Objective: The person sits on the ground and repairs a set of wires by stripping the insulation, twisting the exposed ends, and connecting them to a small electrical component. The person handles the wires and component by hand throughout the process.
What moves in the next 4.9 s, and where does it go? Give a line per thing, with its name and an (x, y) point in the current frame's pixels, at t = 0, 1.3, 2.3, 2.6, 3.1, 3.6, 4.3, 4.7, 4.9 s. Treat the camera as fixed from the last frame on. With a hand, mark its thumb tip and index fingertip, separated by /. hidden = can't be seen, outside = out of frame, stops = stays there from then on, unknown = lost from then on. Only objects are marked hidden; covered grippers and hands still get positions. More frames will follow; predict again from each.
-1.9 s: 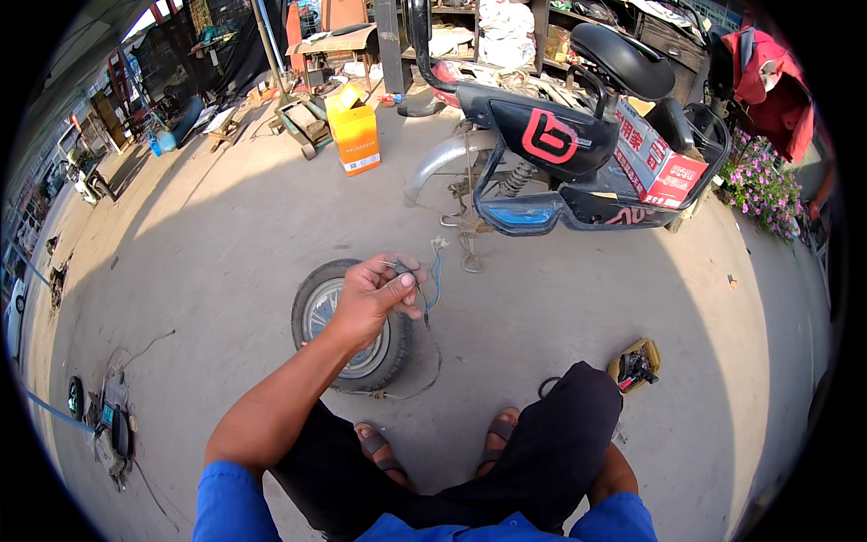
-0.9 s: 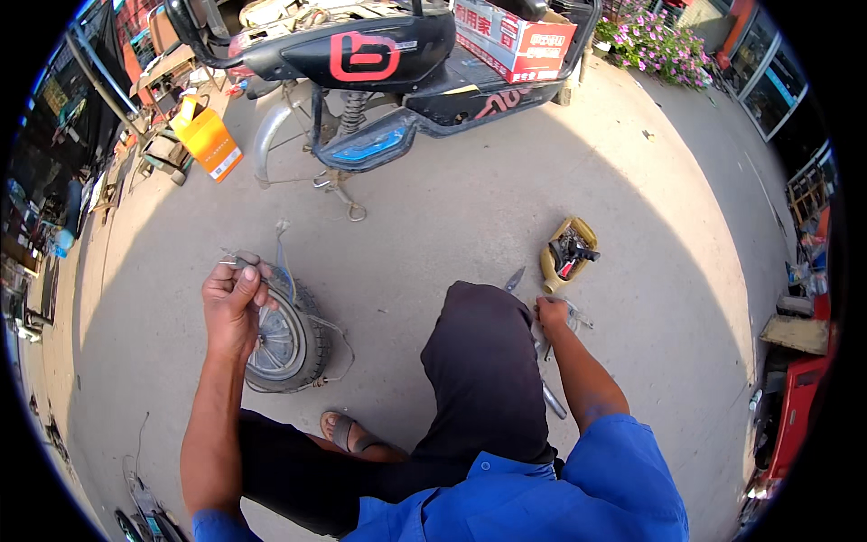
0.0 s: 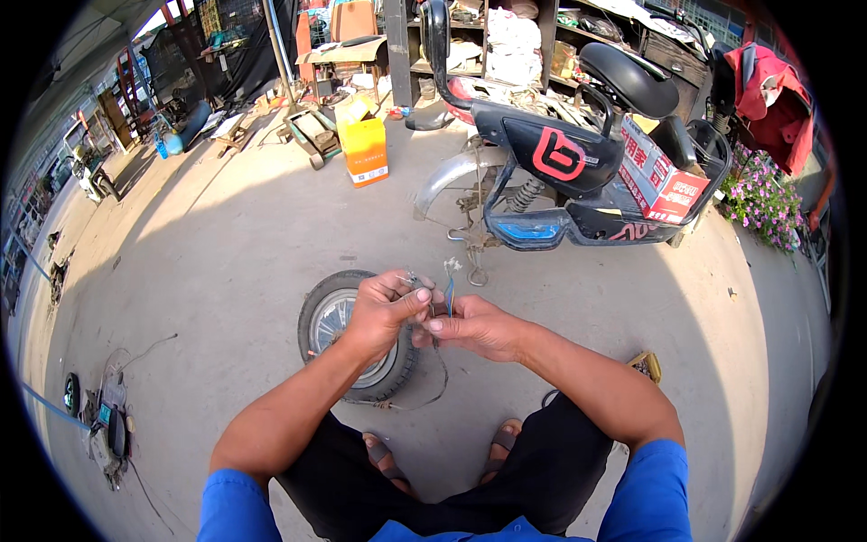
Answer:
motor cable with colored wires and connectors: (440, 318) (488, 299) (485, 299) (485, 299) (483, 304) (476, 299) (479, 308) stops
left hand: (427, 292)/(428, 289) (434, 306)/(435, 301) (433, 305)/(433, 303) (433, 304)/(434, 301) (434, 309)/(431, 309) (435, 304)/(431, 308) (450, 312)/(451, 304) (457, 325)/(463, 305) (455, 323)/(457, 309)
right hand: (434, 312)/(416, 316) (464, 300)/(461, 302) (460, 290)/(465, 317) (459, 292)/(457, 298) (453, 296)/(461, 319) (451, 308)/(452, 300) (458, 301)/(465, 321) (457, 306)/(466, 322) (455, 309)/(463, 324)

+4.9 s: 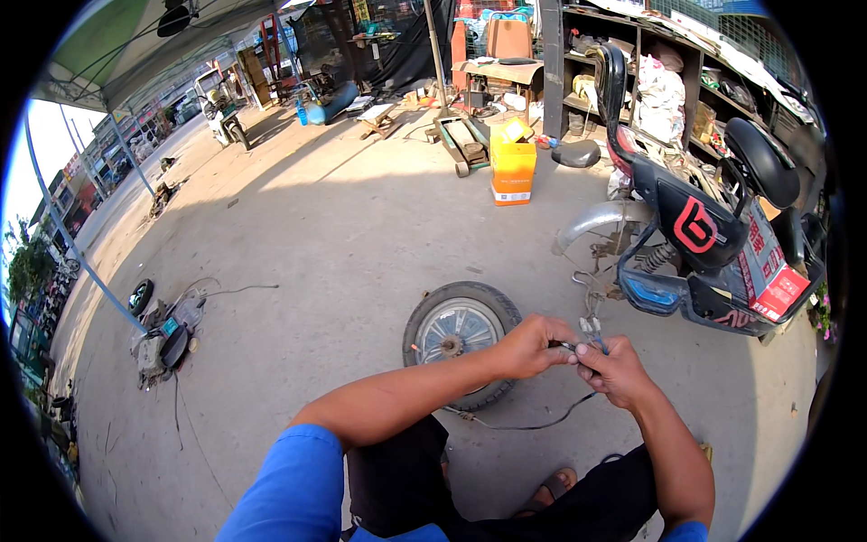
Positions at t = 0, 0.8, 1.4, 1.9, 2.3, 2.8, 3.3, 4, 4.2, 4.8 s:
motor cable with colored wires and connectors: (593, 352) (600, 349) (601, 349) (601, 348) (600, 348) (591, 356) (577, 348) (569, 343) (569, 342) (575, 341)
left hand: (573, 361)/(579, 349) (560, 341)/(565, 329) (562, 344)/(562, 341) (560, 340)/(561, 338) (561, 334)/(564, 328) (585, 366)/(587, 364) (575, 347)/(573, 359) stops
right hand: (578, 349)/(579, 365) (582, 345)/(586, 342) (580, 345)/(584, 345) (581, 345)/(582, 343) (581, 342)/(576, 339) (605, 309)/(591, 310) (596, 336)/(591, 325) (584, 326)/(586, 325) (585, 325)/(584, 323) (608, 312)/(600, 316)

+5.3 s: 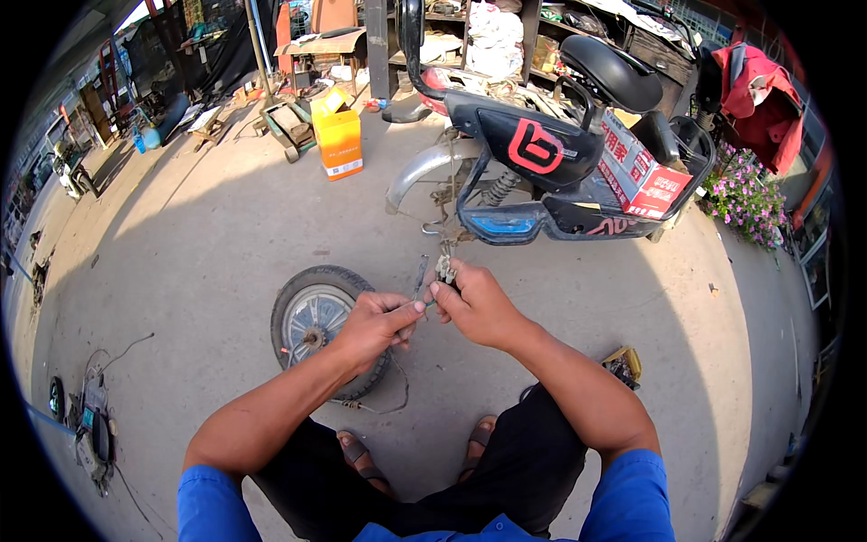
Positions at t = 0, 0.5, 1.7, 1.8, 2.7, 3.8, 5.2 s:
motor cable with colored wires and connectors: (421, 306) (379, 303) (436, 306) (444, 299) (497, 264) (467, 283) (462, 293)
rusty axle nut and washers: (354, 404) (354, 404) (372, 404) (379, 399) (423, 356) (468, 313) (453, 339)
left hand: (425, 301)/(418, 324) (380, 261)/(392, 282) (372, 420)/(376, 399) (378, 417)/(382, 399) (418, 377)/(425, 362) (461, 315)/(465, 318) (444, 317)/(447, 341)
right hand: (435, 286)/(435, 290) (410, 324)/(418, 312) (420, 291)/(419, 314) (434, 278)/(429, 302) (513, 236)/(503, 246) (461, 299)/(451, 294) (470, 278)/(463, 273)

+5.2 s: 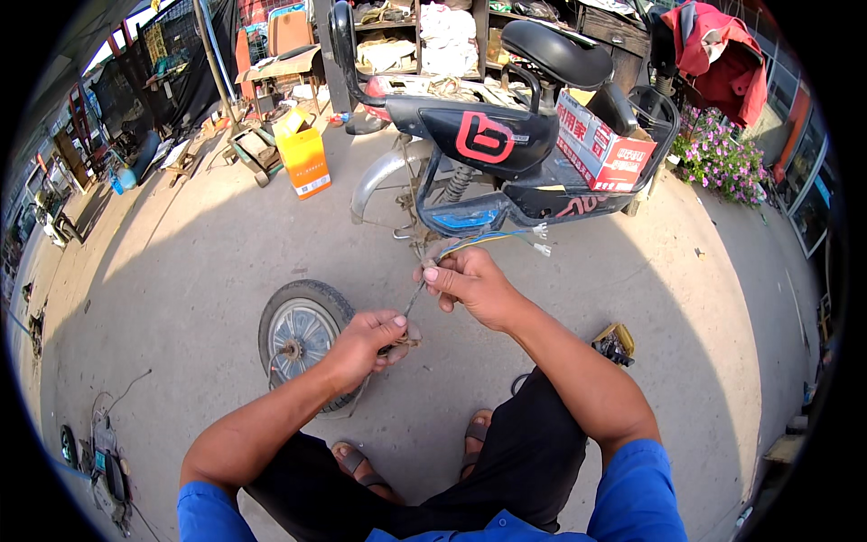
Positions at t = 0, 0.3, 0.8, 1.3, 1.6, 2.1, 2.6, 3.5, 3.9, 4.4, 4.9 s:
motor cable with colored wires and connectors: (420, 290) (424, 290) (410, 288) (415, 299) (416, 296) (409, 301) (401, 300) (408, 307) (385, 284) (377, 303) (374, 304)
rusty axle nut and washers: (409, 335) (413, 344) (405, 312) (412, 333) (414, 336) (401, 306) (395, 311) (404, 323) (380, 292) (366, 285) (362, 284)
left hand: (405, 316)/(413, 339) (419, 343)/(421, 348) (419, 340)/(430, 310) (415, 356)/(431, 322) (414, 355)/(431, 318) (408, 323)/(414, 282) (412, 322)/(416, 293) (422, 340)/(428, 310) (398, 307)/(400, 275) (386, 295)/(380, 262) (382, 295)/(375, 258)
right hand: (424, 274)/(419, 270) (441, 253)/(437, 244) (407, 301)/(402, 298) (434, 253)/(426, 256) (431, 259)/(424, 263) (405, 301)/(403, 295) (405, 306)/(405, 286) (414, 288)/(424, 292) (409, 287)/(417, 274) (383, 336)/(383, 343) (394, 338)/(404, 347)

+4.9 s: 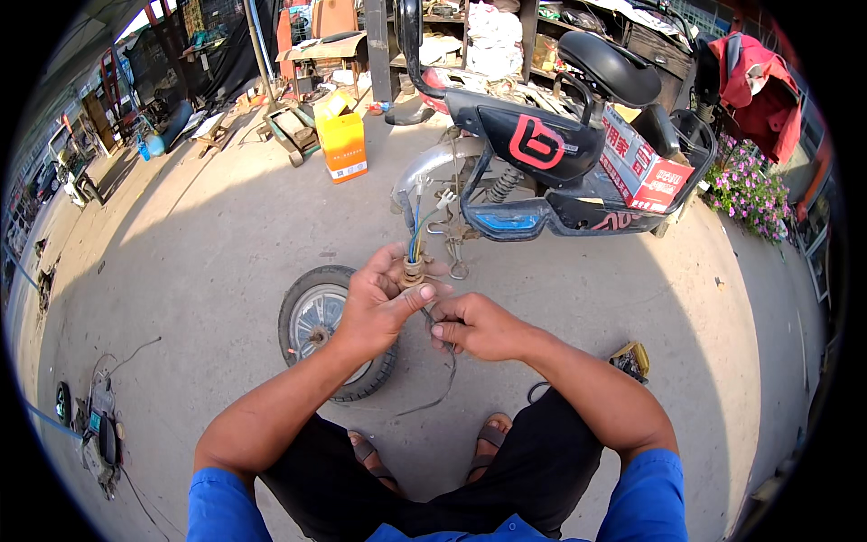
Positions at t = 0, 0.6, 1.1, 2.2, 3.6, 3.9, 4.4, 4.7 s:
motor cable with colored wires and connectors: (420, 295) (425, 298) (428, 297) (445, 292) (420, 278) (428, 274) (434, 308) (437, 314)
rusty axle nut and washers: (413, 274) (420, 279) (422, 277) (446, 292) (426, 268) (424, 278) (439, 306) (435, 316)
left hand: (434, 288)/(427, 249) (425, 309)/(429, 245) (433, 300)/(430, 247) (441, 317)/(452, 275) (428, 282)/(427, 272) (423, 286)/(426, 283) (434, 322)/(435, 306) (438, 325)/(433, 310)
right hand: (434, 332)/(442, 342) (436, 328)/(441, 332) (441, 327)/(443, 331) (433, 309)/(429, 294) (454, 286)/(448, 275) (495, 252)/(495, 248) (466, 323)/(466, 290) (454, 327)/(454, 301)

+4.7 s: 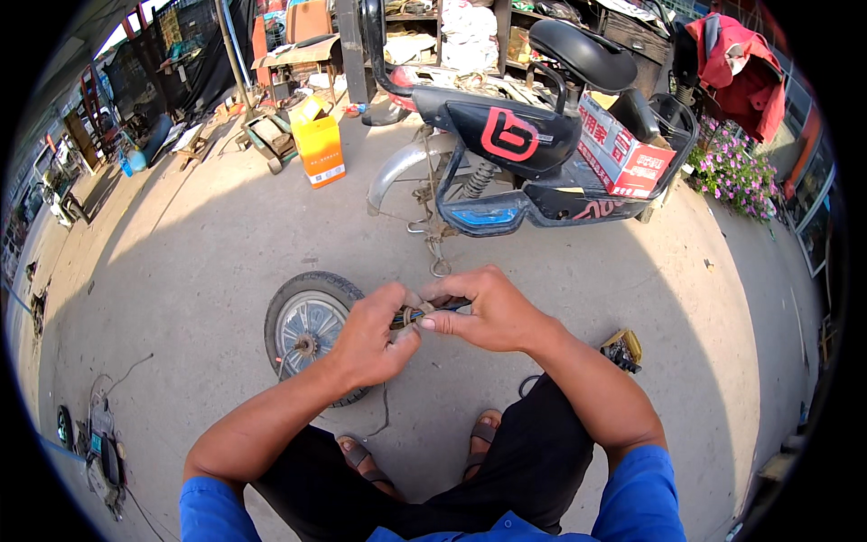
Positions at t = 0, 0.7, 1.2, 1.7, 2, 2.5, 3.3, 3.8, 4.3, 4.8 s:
motor cable with colored wires and connectors: (412, 316) (409, 311) (413, 316) (417, 314) (418, 314) (415, 311) (415, 314) (410, 311) (408, 296) (409, 302)
rusty axle nut and washers: (410, 317) (429, 308) (432, 312) (440, 303) (436, 303) (435, 298) (436, 305) (431, 307) (428, 291) (426, 298)
left hand: (415, 327)/(409, 311) (413, 305)/(413, 316) (415, 310)/(420, 316) (411, 302)/(418, 312) (416, 302)/(415, 317) (413, 302)/(415, 313) (412, 297)/(410, 307) (408, 294)/(397, 304) (400, 288)/(384, 298) (405, 291)/(393, 302)
right hand: (429, 328)/(429, 301) (438, 321)/(436, 297) (439, 324)/(433, 302) (439, 322)/(435, 301) (434, 325)/(432, 300) (433, 316)/(433, 296) (436, 321)/(441, 300) (434, 320)/(438, 299) (438, 301)/(440, 287) (437, 308)/(440, 292)

